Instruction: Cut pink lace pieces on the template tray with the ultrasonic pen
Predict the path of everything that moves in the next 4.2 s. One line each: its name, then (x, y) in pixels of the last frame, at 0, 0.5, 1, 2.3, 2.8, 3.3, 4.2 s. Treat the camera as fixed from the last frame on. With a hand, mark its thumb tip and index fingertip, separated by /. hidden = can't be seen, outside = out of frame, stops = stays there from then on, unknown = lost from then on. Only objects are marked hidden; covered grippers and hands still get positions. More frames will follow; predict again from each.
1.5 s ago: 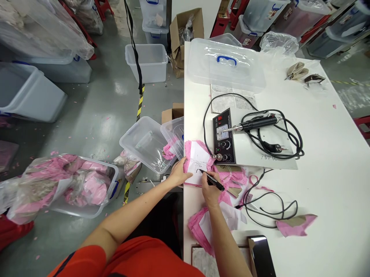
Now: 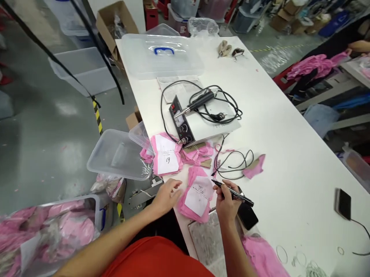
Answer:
black marker pen: (232, 192) (219, 208) (211, 209) (216, 224) (222, 247) outside outside
pink fabric bundle labeled 14: (197, 195) (201, 193) (201, 193) (204, 193) (201, 184) (220, 180) (220, 180)
left hand: (180, 188)/(182, 179) (194, 199)/(192, 177) (193, 204)/(192, 178) (193, 204)/(195, 193) (203, 192)/(191, 175) (230, 216)/(229, 209) (279, 259)/(277, 241)
right hand: (221, 183)/(221, 182) (209, 200)/(210, 201) (203, 202)/(204, 203) (208, 217)/(207, 219) (218, 236)/(215, 239) outside outside

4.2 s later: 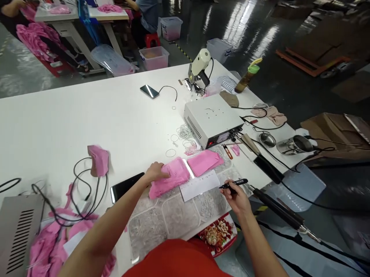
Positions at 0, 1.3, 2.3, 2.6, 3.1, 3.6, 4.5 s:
black marker pen: (234, 184) (250, 220) (184, 225) (136, 232) (117, 271) outside (119, 243)
pink fabric bundle labeled 14: (87, 242) (87, 242) (87, 242) (87, 242) (87, 242) (87, 242) (95, 265)
black marker cap: hidden hidden hidden (171, 230) (146, 267) outside hidden
left hand: (169, 176)/(164, 167) (197, 168)/(198, 167) (195, 219)/(188, 223) (135, 223)/(137, 224) outside/(109, 267) outside (104, 261)/(89, 268)
right hand: (229, 182)/(226, 183) (243, 215)/(238, 214) (179, 229)/(180, 227) (166, 236)/(164, 226) outside/(142, 272) outside (113, 264)/(123, 252)

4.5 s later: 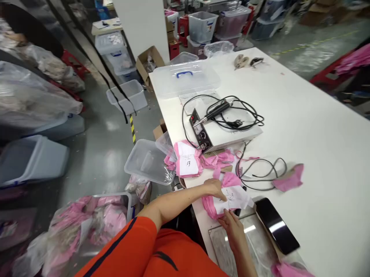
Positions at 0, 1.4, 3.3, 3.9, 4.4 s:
pink fabric bundle labeled 13: (188, 159) (147, 191) (166, 172) stops
pink fabric bundle labeled 14: (227, 197) (145, 184) hidden hidden hidden
clear bin lid with blue handle: (165, 143) (165, 143) (165, 143) (165, 143) (154, 154)
left hand: (227, 203)/(222, 190) (146, 185)/(146, 185) (172, 169)/(172, 169) (162, 170)/(162, 168) (160, 166)/(160, 164)
right hand: (224, 210)/(222, 210) (157, 186)/(159, 185) (176, 196)/(176, 200) (190, 170)/(188, 172) (186, 173)/(187, 172)

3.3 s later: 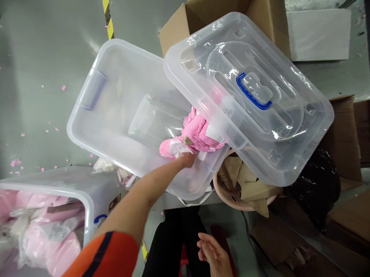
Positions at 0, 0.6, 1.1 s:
clear bin lid with blue handle: (249, 96) (249, 96) (214, 109)
left hand: (188, 144)/(187, 144) (170, 152)/(169, 148) (168, 168)/(164, 146)
right hand: (203, 238)/(197, 235) (263, 179)/(251, 177) (269, 201)/(263, 193)

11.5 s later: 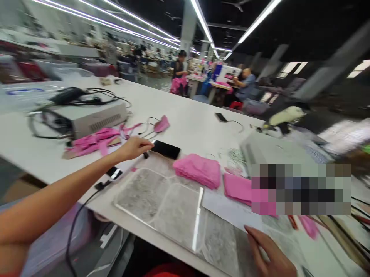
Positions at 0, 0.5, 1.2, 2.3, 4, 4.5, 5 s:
white paper strip with writing: (230, 212) (229, 216) (224, 221) (217, 214) (135, 124) (128, 128) (132, 128)
left hand: (156, 148)/(158, 150) (213, 221)/(223, 214) (209, 224)/(222, 222) (221, 213)/(220, 210) (140, 139)/(137, 137) (133, 138)/(135, 138) (125, 140)/(130, 137)
right hand: (246, 237)/(244, 228) (263, 253)/(252, 238) (287, 260)/(277, 244) (257, 225)/(249, 212) (142, 118)/(144, 119) (135, 121)/(139, 122) (154, 122)/(157, 122)

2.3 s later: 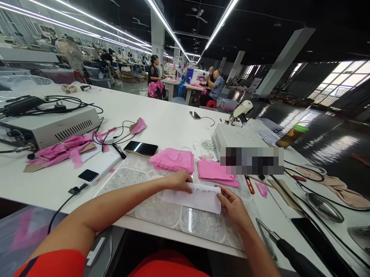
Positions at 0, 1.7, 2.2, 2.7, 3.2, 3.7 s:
white paper strip with writing: (193, 197) (104, 131) (96, 135) (102, 135) (109, 136) (110, 134)
left hand: (191, 193)/(191, 191) (111, 145)/(109, 144) (104, 145)/(106, 145) (95, 148)/(100, 144) (104, 138)/(102, 135) (105, 137)/(101, 135)
right hand: (216, 193)/(213, 187) (111, 123)/(114, 125) (104, 128)/(109, 128) (125, 126)/(128, 126) (134, 155)/(136, 157) unknown

